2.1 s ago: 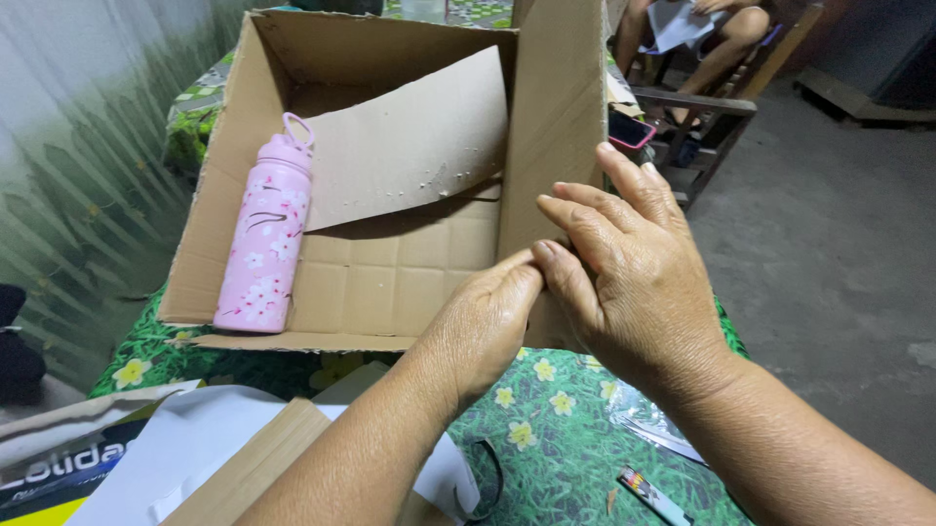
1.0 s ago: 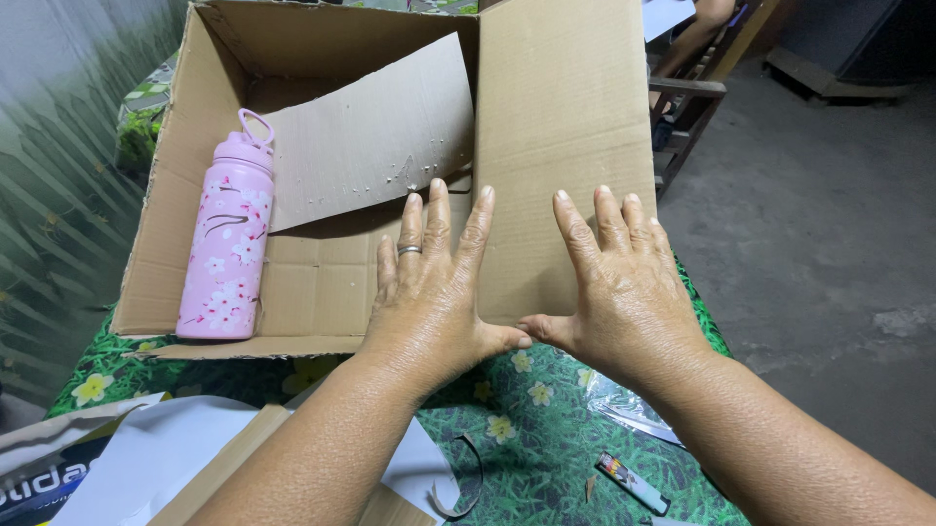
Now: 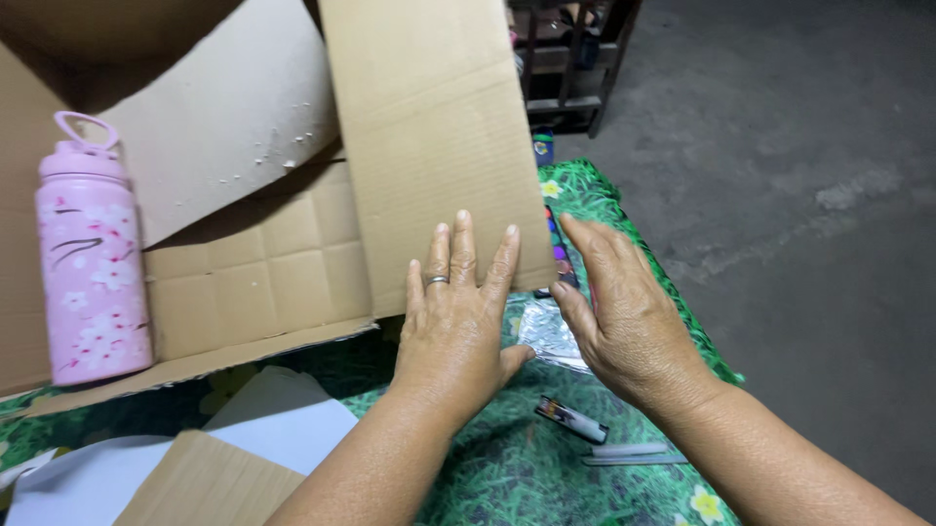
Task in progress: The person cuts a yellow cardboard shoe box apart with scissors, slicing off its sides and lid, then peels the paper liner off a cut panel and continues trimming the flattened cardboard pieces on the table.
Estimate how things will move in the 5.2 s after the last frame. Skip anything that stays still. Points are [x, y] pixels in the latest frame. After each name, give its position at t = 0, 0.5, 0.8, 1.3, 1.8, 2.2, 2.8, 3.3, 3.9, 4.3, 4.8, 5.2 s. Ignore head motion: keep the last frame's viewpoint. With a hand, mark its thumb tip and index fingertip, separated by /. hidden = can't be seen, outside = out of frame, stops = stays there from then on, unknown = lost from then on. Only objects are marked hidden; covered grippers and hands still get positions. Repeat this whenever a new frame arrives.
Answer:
yellow cardboard box: [271, 168] [362, 154] [390, 151] [397, 153] [381, 167] [368, 179] [281, 197] [222, 208] [276, 202] [286, 207] [292, 209] [292, 236]
black-handled scissors: hidden [626, 355] [625, 357] [639, 356] [653, 334] [634, 329] [569, 335] [502, 338] [579, 268] [592, 271] [540, 383] [472, 418]
left hand: [529, 359]/[516, 220] [566, 329]/[552, 218] [570, 325]/[551, 222] [562, 323]/[544, 223] [548, 316]/[533, 217] [527, 313]/[509, 208] [456, 289]/[421, 204] [366, 267]/[360, 277] [434, 350]/[416, 251] [409, 351]/[392, 299] [364, 354]/[380, 320] [373, 349]/[388, 319]
right hand: [552, 287]/[565, 215] [678, 384]/[657, 340] [682, 385]/[658, 346] [675, 387]/[655, 342] [668, 361]/[651, 341] [632, 334]/[616, 344] [584, 340]/[554, 353] [525, 342]/[482, 362] [579, 288]/[557, 286] [571, 284]/[565, 288] [530, 379]/[520, 391] [441, 461]/[482, 421]

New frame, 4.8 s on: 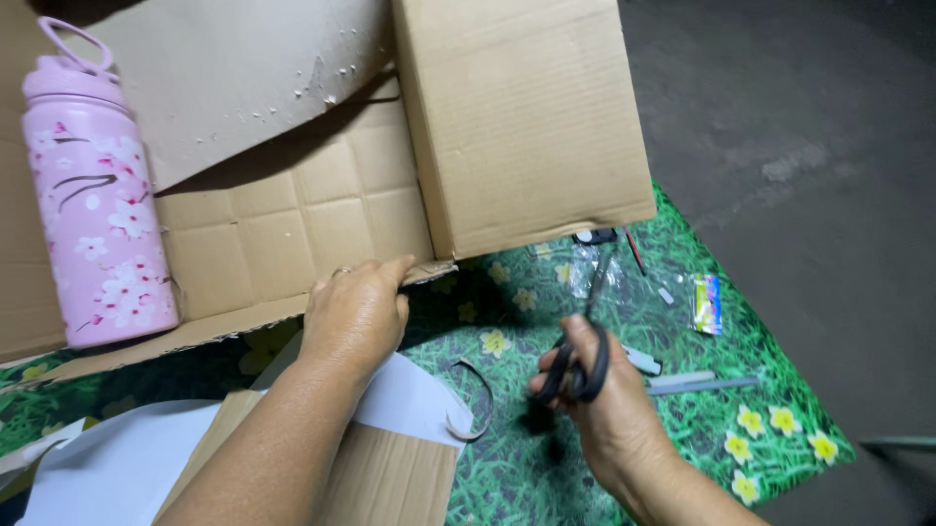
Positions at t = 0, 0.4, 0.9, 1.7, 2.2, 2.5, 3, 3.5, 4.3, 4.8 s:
yellow cardboard box: [307, 139] [310, 170] [292, 195] [302, 169] [307, 152] [304, 148] [304, 153] [308, 149] [302, 152] [303, 156]
black-handled scissors: [586, 321] [513, 360] [472, 333] [496, 275] [511, 253] [512, 247] [516, 239] [531, 244] [522, 219] [525, 222]
left hand: [396, 300]/[408, 264] [406, 294]/[418, 262] [397, 299]/[412, 320] [393, 284]/[431, 293] [403, 263]/[449, 284] [406, 259]/[451, 280] [422, 263]/[468, 289] [424, 261]/[469, 287] [429, 262]/[477, 292] [429, 268]/[476, 296]
right hand: [581, 317]/[561, 331] [489, 403]/[520, 363] [443, 380]/[489, 337] [470, 334]/[522, 276] [483, 316]/[536, 262] [489, 310]/[536, 260] [481, 292]/[543, 243] [503, 291]/[550, 258] [493, 262]/[570, 222] [532, 257]/[558, 227]

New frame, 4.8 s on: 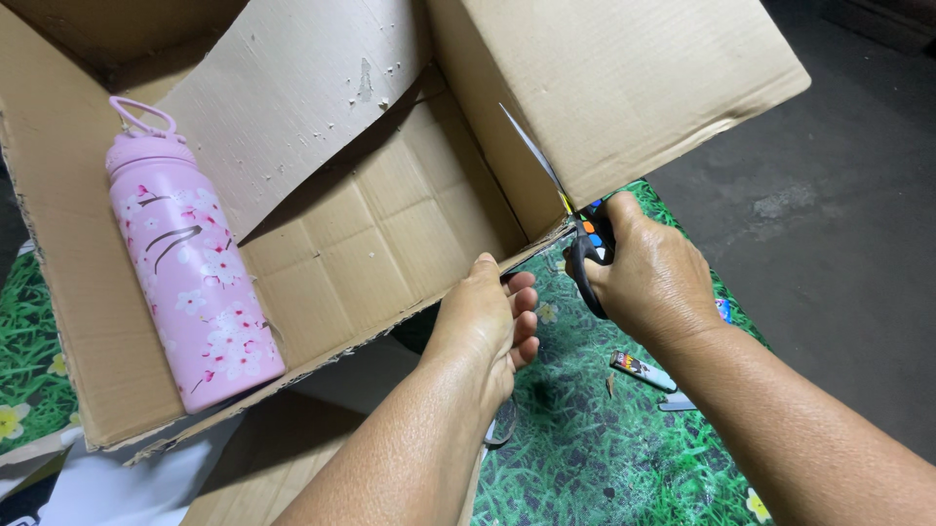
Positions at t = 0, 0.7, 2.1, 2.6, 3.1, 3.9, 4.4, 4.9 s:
yellow cardboard box: [373, 153] [366, 157] [363, 155] [367, 159] [378, 149] [380, 105] [306, 112] [312, 106]
black-handled scissors: [575, 216] [574, 207] [566, 177] [561, 175] [557, 172] [493, 87] [443, 25] [459, 27]
left hand: [485, 259]/[530, 285] [492, 264]/[537, 294] [494, 259]/[542, 293] [491, 260]/[541, 294] [552, 117]/[497, 116] [684, 87]/outside [581, 43]/outside [588, 61]/outside
right hand: [583, 249]/[605, 221] [565, 227]/[624, 220] [559, 206]/[577, 183] [555, 208]/[575, 222] [563, 207]/[568, 208] [579, 185]/[594, 183] [550, 134]/[565, 116] [563, 154]/[580, 128]

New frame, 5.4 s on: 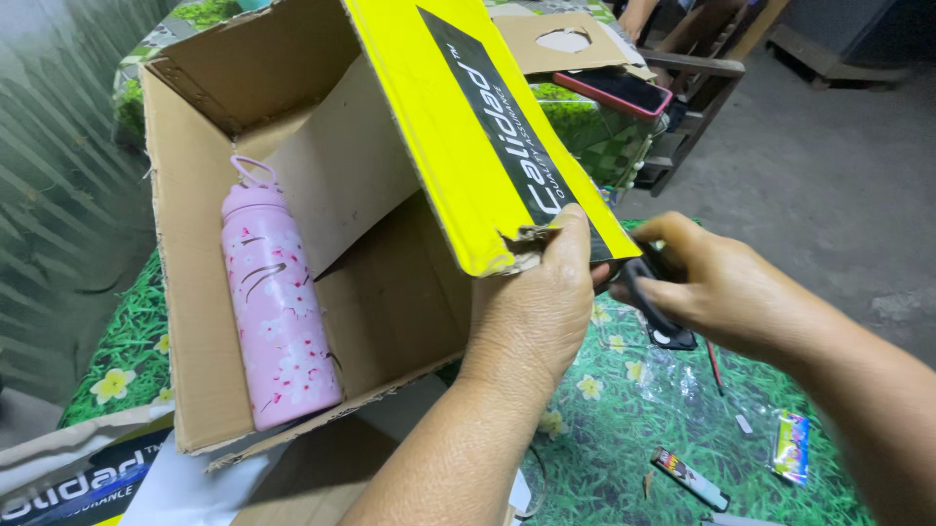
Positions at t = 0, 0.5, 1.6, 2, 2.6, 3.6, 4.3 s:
yellow cardboard box: [388, 205] [419, 200] [472, 198] [466, 202] [435, 208] [433, 217] [428, 216]
black-handled scissors: [632, 272] [712, 286] [607, 168] [598, 151] [596, 151] [613, 133] [608, 99]
left hand: [579, 210]/[585, 203] [531, 184]/[544, 192] [525, 197]/[529, 198] [504, 215]/[503, 207] [371, 176]/[349, 196] [375, 224]/[388, 239] [347, 186]/[363, 208]
right hand: [625, 281]/[645, 257] [827, 287]/[707, 327] [688, 128]/[600, 211] [679, 105]/[584, 175] [684, 107]/[593, 186] [662, 107]/[661, 148] [675, 45]/[623, 107]

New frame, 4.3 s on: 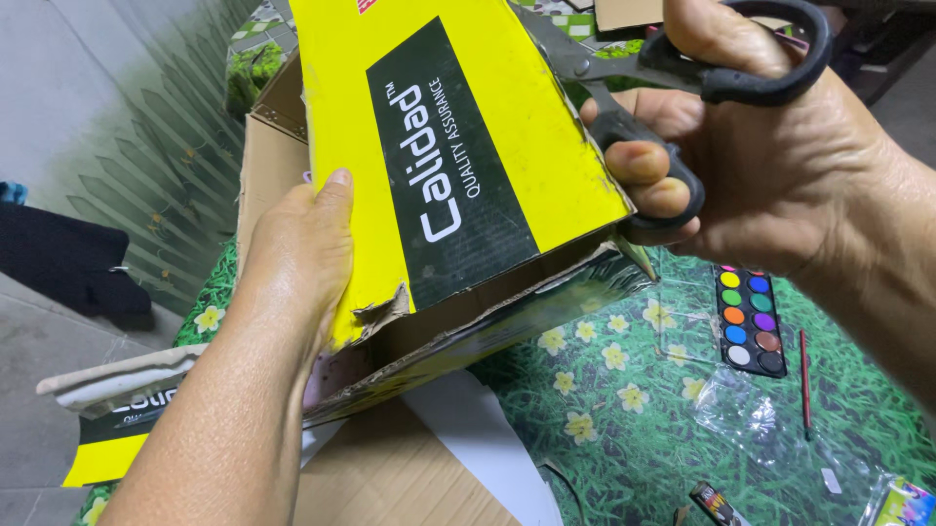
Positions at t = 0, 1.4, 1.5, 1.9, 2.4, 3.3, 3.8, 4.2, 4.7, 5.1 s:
yellow cardboard box: [431, 205] [418, 218] [421, 216] [419, 220] [417, 221] [374, 239] [367, 245] [378, 229] stops
black-handled scissors: [600, 73] [598, 74] [601, 80] [589, 63] [528, 18] [390, 47] [437, 63] [477, 43] [435, 25] [427, 33]
left hand: [339, 176]/[366, 195] [332, 185]/[353, 202] [334, 182]/[357, 202] [333, 181]/[365, 181] [305, 184]/[345, 190] [320, 224]/[347, 207] [321, 227]/[348, 211] [310, 210]/[333, 199] [318, 222]/[343, 209] [324, 225]/[346, 216]
right hand: outside/[630, 81] [620, 48]/[652, 76] [602, 71]/[646, 101] outside/[602, 86] outside outside/[376, 67] [424, 24]/[414, 46] outside/[472, 59] outside/[444, 47] outside/[426, 43]

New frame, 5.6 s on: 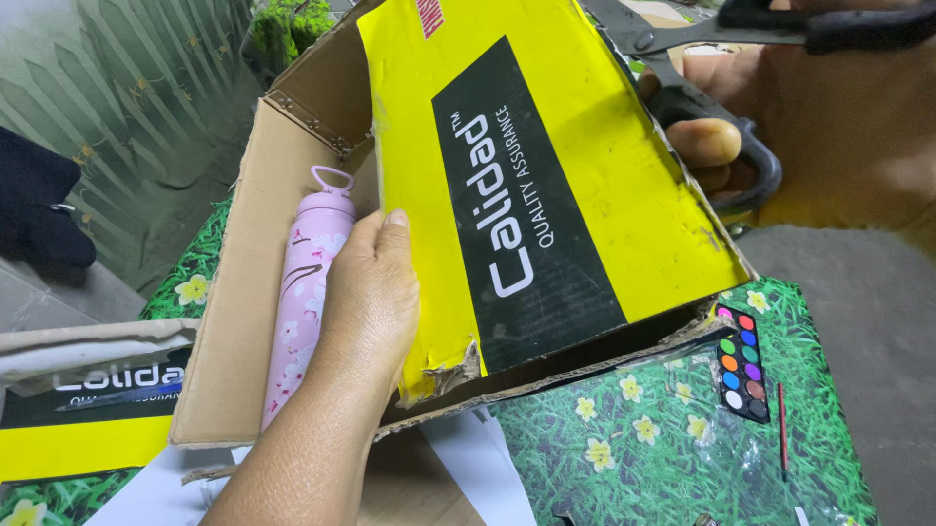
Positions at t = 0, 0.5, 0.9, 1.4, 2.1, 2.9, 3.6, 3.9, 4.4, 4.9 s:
yellow cardboard box: [446, 226] [453, 229] [451, 229] [450, 228] [449, 220] [464, 204] [433, 204] [439, 218] stops
black-handled scissors: [658, 47] [661, 82] [660, 45] [661, 100] [673, 112] [672, 104] [626, 154] [629, 106] [621, 141] [642, 91]
left hand: [398, 214]/[416, 214] [406, 222]/[416, 219] [397, 211]/[413, 213] [375, 128]/[378, 148] [424, 199]/[433, 195] [411, 40]/[437, 6] [381, 132]/[393, 132] [375, 151]/[393, 144] [381, 147]/[394, 142] [379, 139]/[401, 153]
right hand: [685, 25]/[639, 83] [673, 51]/[659, 113] outside/[614, 36] [704, 48]/[652, 137] [728, 59]/[684, 102] [781, 21]/[653, 109] [638, 122]/[629, 149] [692, 31]/[614, 111] [632, 135]/[621, 147] outside/[588, 98]

